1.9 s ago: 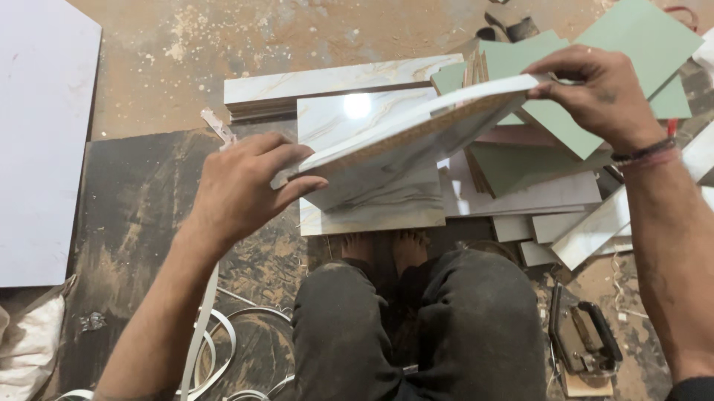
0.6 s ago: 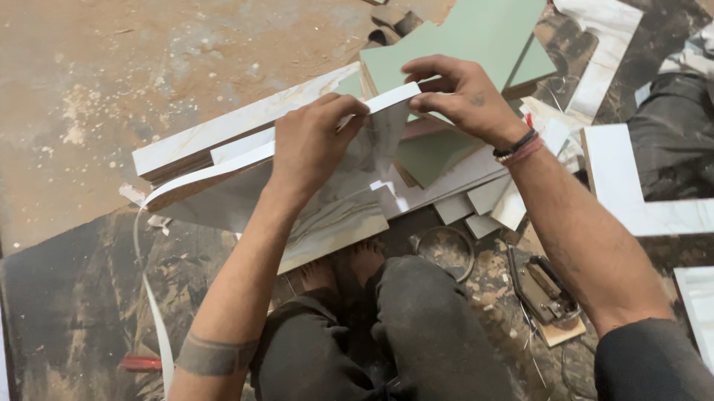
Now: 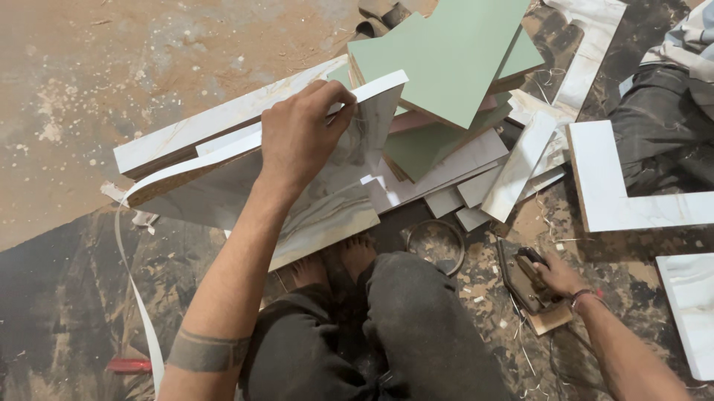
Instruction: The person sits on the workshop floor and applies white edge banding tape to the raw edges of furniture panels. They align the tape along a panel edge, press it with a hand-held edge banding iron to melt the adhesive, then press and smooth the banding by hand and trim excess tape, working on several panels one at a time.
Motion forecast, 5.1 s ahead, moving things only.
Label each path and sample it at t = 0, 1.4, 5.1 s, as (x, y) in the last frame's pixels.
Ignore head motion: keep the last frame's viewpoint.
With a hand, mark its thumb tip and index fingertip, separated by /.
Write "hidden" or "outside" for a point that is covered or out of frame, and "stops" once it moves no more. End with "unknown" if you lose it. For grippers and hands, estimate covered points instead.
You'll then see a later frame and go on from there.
white marble-patterned panel: (318, 178) (294, 174) (285, 184)
metal iron with black handle: (529, 278) (345, 102) (153, 177)
long white edge banding tape: (223, 154) (159, 176) (145, 168)
left hand: (352, 105)/(347, 104) (277, 139)/(268, 137) (130, 161)/(131, 175)
right hand: (519, 255)/(525, 252) (332, 20)/(339, 27) (161, 86)/(169, 88)

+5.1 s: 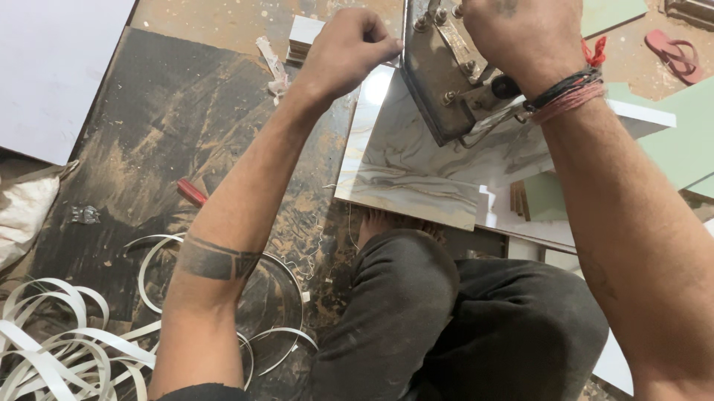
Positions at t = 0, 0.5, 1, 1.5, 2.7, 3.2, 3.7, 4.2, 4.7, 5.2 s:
white marble-patterned panel: (480, 150) (480, 150) (492, 146) (483, 131) (473, 135) (492, 141) (480, 134) (496, 136) (489, 133) (474, 134)
metal iron with black handle: (457, 72) (468, 68) (481, 62) (677, 112) (650, 114) (676, 292) (594, 382) (578, 373) stops
long white edge banding tape: (393, 56) (364, 127) (342, 183) stops
left hand: (397, 43)/(381, 54) (361, 92)/(349, 87) (407, 89)/(410, 73) (404, 94)/(404, 79) (394, 99)/(401, 74) (382, 92)/(388, 67) (366, 77)/(363, 59) (411, 86)/(407, 74) (405, 85)/(405, 76) (408, 94)/(409, 81)

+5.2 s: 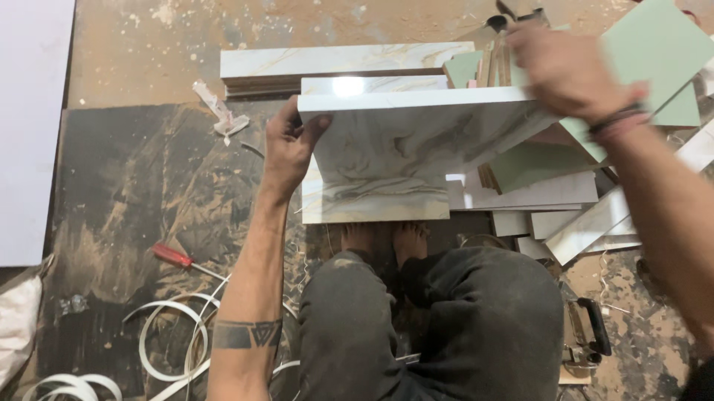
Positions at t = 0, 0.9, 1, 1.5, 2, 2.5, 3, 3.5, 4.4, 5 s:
white marble-patterned panel: (407, 136) (428, 136) (427, 132) (434, 137) (427, 138) (428, 140) (424, 139) (440, 133) (429, 157) (560, 293)
left hand: (327, 119)/(326, 105) (317, 120)/(313, 100) (317, 120)/(313, 101) (322, 128)/(319, 109) (323, 127)/(320, 112) (324, 130)/(320, 112) (325, 129)/(321, 109) (322, 129)/(318, 116) (348, 173)/(345, 158) (529, 347)/(571, 345)
right hand: (515, 57)/(499, 34) (622, 32)/(570, 15) (626, 43)/(569, 38) (610, 91)/(599, 100) (594, 88)/(614, 87) (607, 92)/(601, 97) (627, 52)/(639, 60) (336, 116)/(338, 48) (580, 182)/(550, 177) (627, 369)/(594, 340)

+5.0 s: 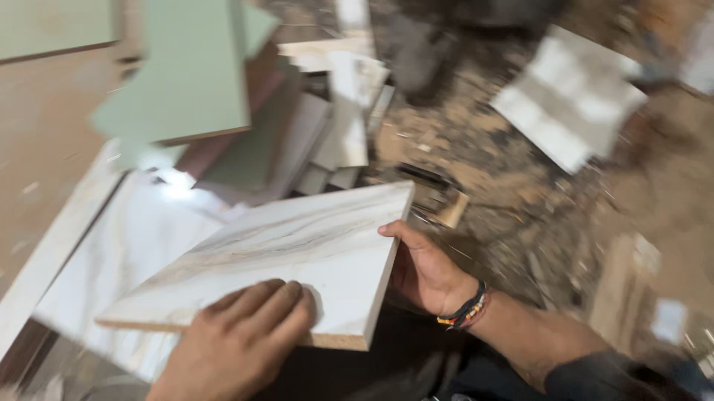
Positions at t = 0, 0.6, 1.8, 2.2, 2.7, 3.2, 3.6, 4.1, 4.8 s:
white marble-patterned panel: (284, 258) (552, 146) hidden hidden hidden hidden hidden hidden hidden
white marble-patterned panel: (128, 251) (128, 251) (128, 251) (159, 267) (166, 263) (141, 304) (142, 295) (153, 291) (145, 293)
left hand: (292, 332)/(303, 299) (204, 284)/(220, 249) (213, 362)/(209, 355) (179, 391)/(166, 396) (194, 389)/(181, 393) outside outside (28, 389)/(14, 379) (23, 398)/(14, 391)
right hand: (388, 229)/(368, 228) (547, 178)/(546, 170) (315, 229)/(321, 228) (236, 267)/(223, 260) (248, 266)/(211, 276) (170, 248)/(147, 250) (127, 246)/(96, 236) (125, 221)/(76, 192) (153, 184)/(124, 176)

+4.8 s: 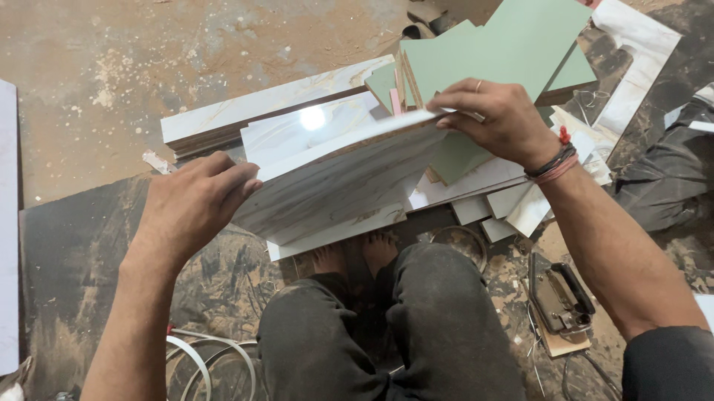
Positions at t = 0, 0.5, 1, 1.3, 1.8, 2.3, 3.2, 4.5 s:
white marble-patterned panel: (332, 184) (340, 187) (373, 183) (386, 177) (387, 186) (369, 194) (311, 196) (286, 214)
metal iron with black handle: (558, 297) (558, 297) (558, 297) (558, 297) (559, 296) (539, 173) (371, 135) (307, 152)
long white edge banding tape: (324, 147) (318, 156) (268, 182) (264, 181) (261, 181) (252, 182) (192, 210) (141, 307)
left hand: (253, 185)/(248, 175) (296, 188)/(299, 146) (404, 138)/(408, 131) (407, 136)/(411, 128) (408, 139)/(413, 131) (407, 139)/(411, 131) (295, 174)/(292, 168) (230, 200)/(221, 196)
right hand: (442, 123)/(435, 102) (444, 124)/(437, 111) (483, 114)/(480, 108) (550, 212)/(558, 207) (546, 261)/(554, 259) (581, 135)/(567, 131) (334, 63)/(352, 60) (268, 94)/(290, 83)

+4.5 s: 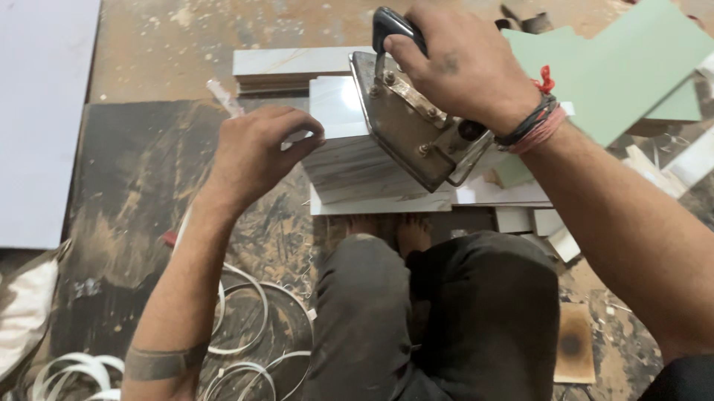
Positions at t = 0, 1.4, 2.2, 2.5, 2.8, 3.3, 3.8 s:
white marble-patterned panel: (374, 167) (405, 181) (415, 173) (417, 169) (423, 169) (386, 166) (386, 167)
metal iron with black handle: (418, 111) (255, 150) (281, 140) (282, 138) (286, 135) (484, 121) (512, 124)
long white edge banding tape: (187, 223) (178, 208) (204, 201) stops
left hand: (321, 140)/(315, 133) (293, 133)/(294, 143) (308, 169)/(291, 139) (320, 150)/(316, 141) (320, 152)/(316, 140) (316, 158)/(313, 138) (313, 157)/(310, 139)
right hand: (394, 42)/(414, 38) (314, 43)/(323, 23) (305, 41)/(326, 28) (312, 44)/(339, 33) (295, 43)/(324, 33) (491, 45)/(517, 29) (501, 44)/(508, 41)

